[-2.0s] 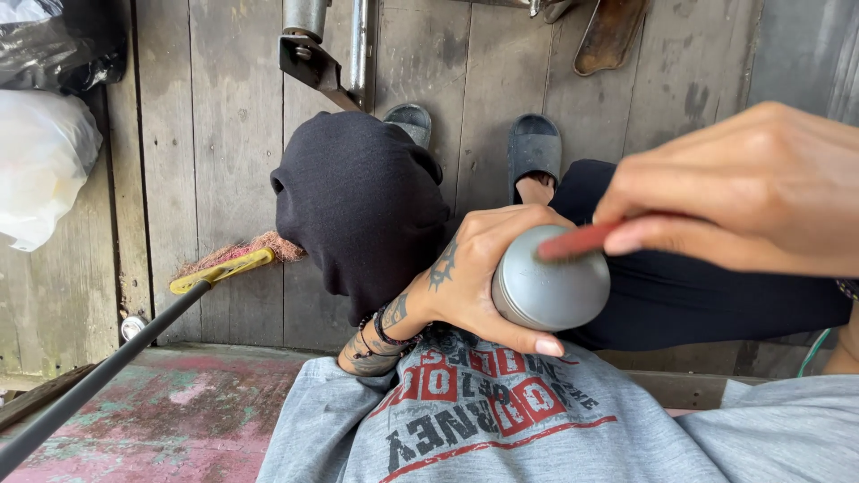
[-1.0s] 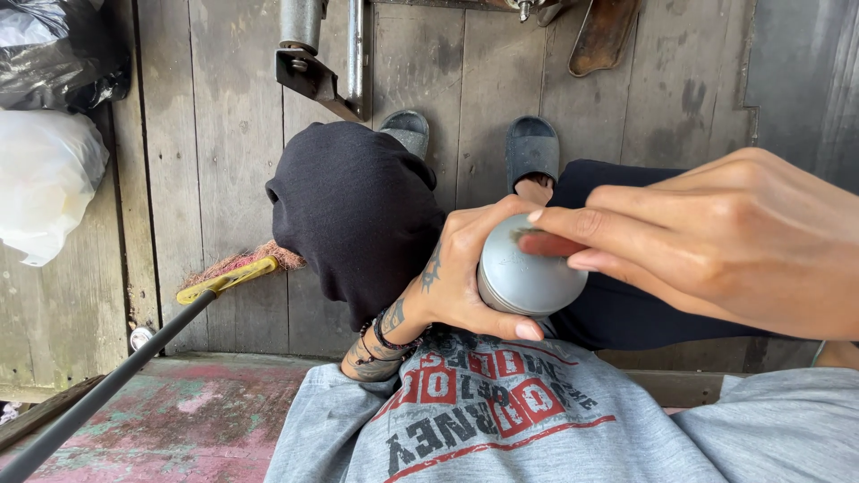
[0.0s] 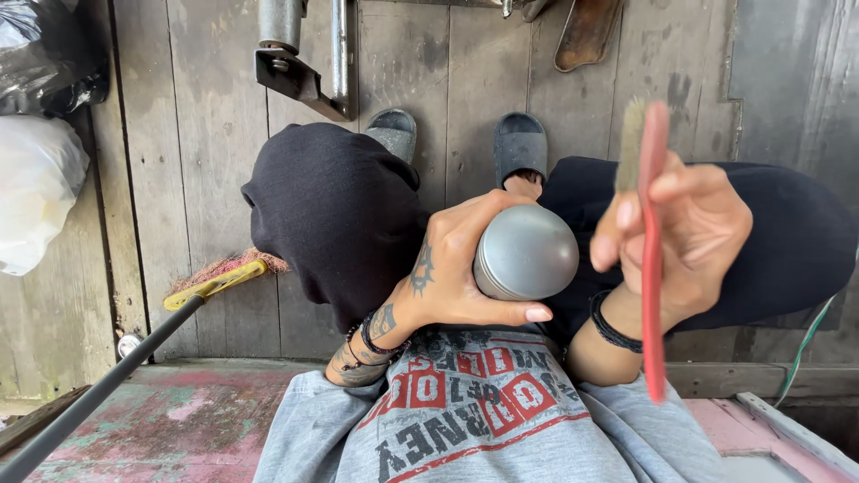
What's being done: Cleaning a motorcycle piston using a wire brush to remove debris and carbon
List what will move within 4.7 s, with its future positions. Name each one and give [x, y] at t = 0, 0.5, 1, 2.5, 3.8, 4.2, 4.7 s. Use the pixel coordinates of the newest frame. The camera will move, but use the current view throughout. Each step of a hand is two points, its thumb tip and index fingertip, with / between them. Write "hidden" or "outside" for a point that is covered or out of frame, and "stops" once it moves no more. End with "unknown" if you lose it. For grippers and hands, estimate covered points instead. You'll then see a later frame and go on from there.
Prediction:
silver metal piston: [526, 254] [528, 259] [529, 285] [516, 267] stops
red-handled wire brush: [651, 241] [687, 203] [666, 204] [648, 215] [656, 242] [660, 246] [660, 238]
left hand: [547, 317]/[535, 213] [544, 326]/[539, 217] [545, 357]/[542, 230] [530, 336]/[533, 225] [537, 338]/[543, 228] stops
right hand: [639, 246]/[651, 192] [677, 207]/[664, 204] [705, 192]/[649, 203] [685, 225]/[616, 238] [666, 255]/[607, 259] [671, 261]/[613, 267] [671, 253]/[613, 263]

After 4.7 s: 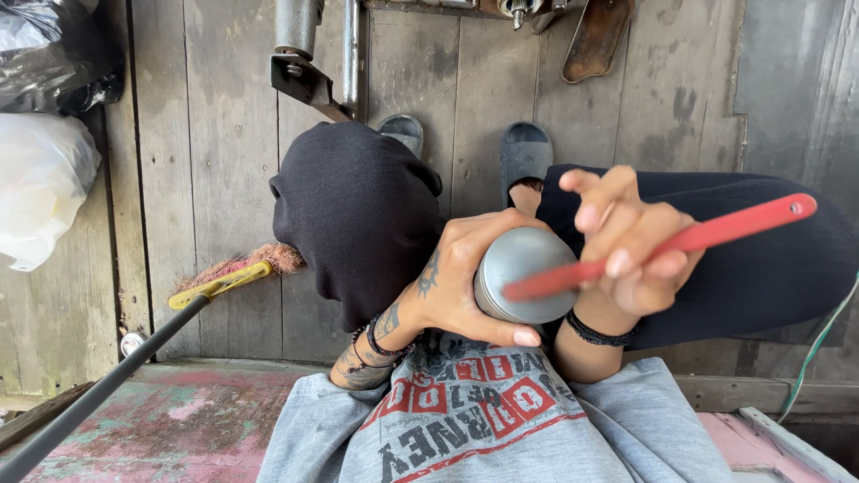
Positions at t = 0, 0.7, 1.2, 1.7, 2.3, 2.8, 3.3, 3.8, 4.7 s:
silver metal piston: [526, 275] [531, 284] [531, 287] [530, 289] [526, 286] [512, 289] [512, 289] [521, 294] [520, 294]
red-handled wire brush: [664, 246] [655, 234] [657, 232] [653, 224] [671, 244] [677, 252] [688, 239] [652, 267] [631, 247]
left hand: [538, 345]/[547, 239] [540, 352]/[557, 248] [540, 358]/[559, 245] [540, 358]/[561, 245] [534, 357]/[547, 247] [511, 362]/[543, 255] [506, 361]/[542, 256] [519, 369]/[550, 260] [524, 366]/[554, 258]
right hand: [676, 261]/[617, 269] [664, 251]/[609, 256] [663, 246]/[609, 254] [660, 236]/[606, 243] [687, 254]/[632, 270] [705, 259]/[651, 278] [717, 243]/[661, 263] [683, 278]/[620, 291] [662, 270]/[589, 265]

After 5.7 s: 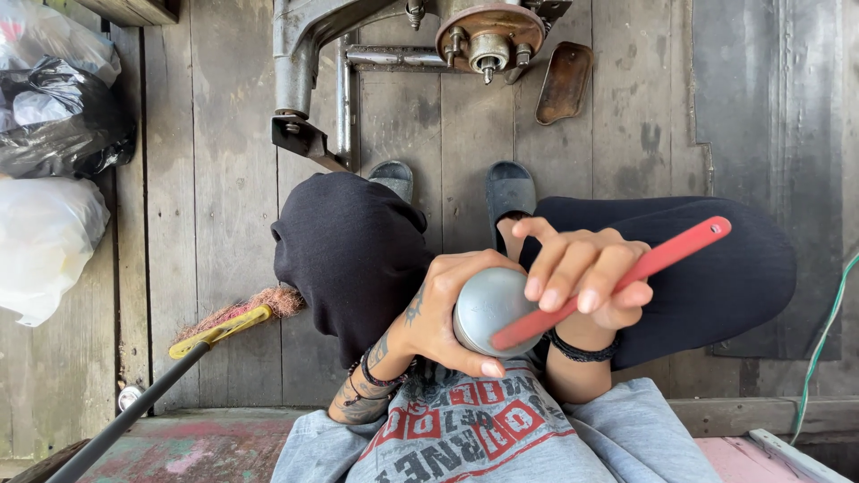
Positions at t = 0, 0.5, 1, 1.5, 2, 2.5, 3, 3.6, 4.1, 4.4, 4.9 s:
red-handled wire brush: [612, 283] [622, 259] [610, 291] [615, 304] [625, 307] [621, 305] [621, 303] [612, 270] [620, 262] [635, 280] [633, 297]
right hand: [640, 295]/[578, 302] [647, 268]/[594, 274] [636, 310]/[584, 316] [635, 316]/[588, 329] [650, 320]/[598, 333] [644, 323]/[589, 332] [640, 322]/[588, 331] [623, 288]/[574, 287] [637, 276]/[588, 273] [663, 290]/[609, 299] [661, 307]/[608, 317]

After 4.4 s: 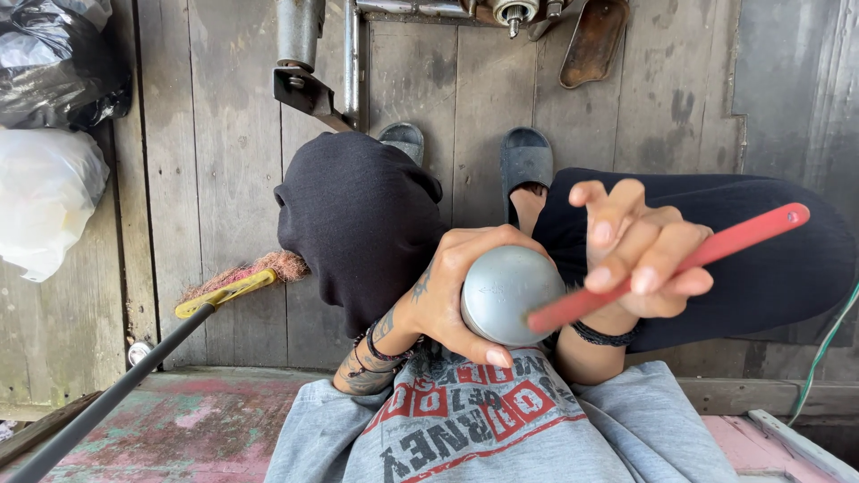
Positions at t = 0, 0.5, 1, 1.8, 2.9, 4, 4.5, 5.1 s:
silver metal piston: [513, 295] [514, 298] [520, 317] [521, 309] [518, 292] [497, 291] stops
red-handled wire brush: [667, 266] [662, 284] [648, 267] [636, 265] [649, 282] [755, 265] [748, 275] [733, 268]
left hand: [511, 367]/[542, 263] [511, 373]/[545, 268] [516, 390]/[551, 287] [505, 367]/[552, 282] [513, 332]/[553, 266] [485, 320]/[533, 267] stops
right hand: [698, 278]/[634, 284] [694, 296]/[632, 304] [670, 283]/[613, 288] [660, 282]/[599, 283] [661, 301]/[606, 293] [826, 292]/[750, 264] [811, 294]/[734, 270] [790, 280]/[715, 256]

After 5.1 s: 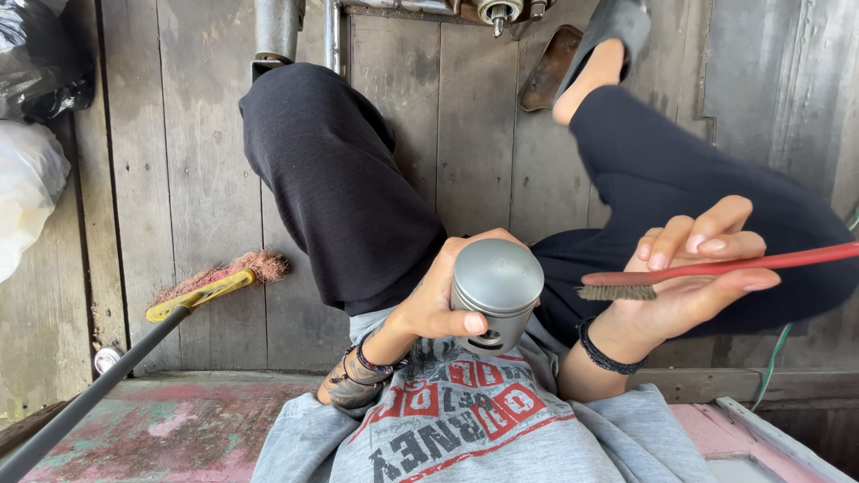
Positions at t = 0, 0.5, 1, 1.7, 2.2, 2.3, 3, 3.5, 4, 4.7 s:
silver metal piston: [495, 294] [494, 292] [496, 293] [506, 294] [505, 279] [503, 279] [496, 290] stops
red-handled wire brush: [718, 268] [709, 262] [708, 262] [627, 322] [629, 291] [635, 284] [616, 295] [627, 267] [623, 301] [627, 272]
left hand: [484, 326]/[530, 271] [483, 320]/[528, 269] [486, 321]/[528, 270] [484, 296]/[540, 278] [477, 259]/[546, 226] [478, 251]/[537, 218] [468, 250]/[543, 237] [468, 250]/[539, 242] [477, 254]/[545, 242] [476, 254]/[536, 243]
right hand: [771, 280]/[700, 257] [754, 270]/[697, 258] [755, 267]/[693, 259] [620, 325]/[593, 336] [628, 295]/[603, 297] [630, 291]/[604, 293] [612, 302]/[592, 304] [631, 274]/[610, 278] [618, 312]/[600, 316] [638, 281]/[609, 276]

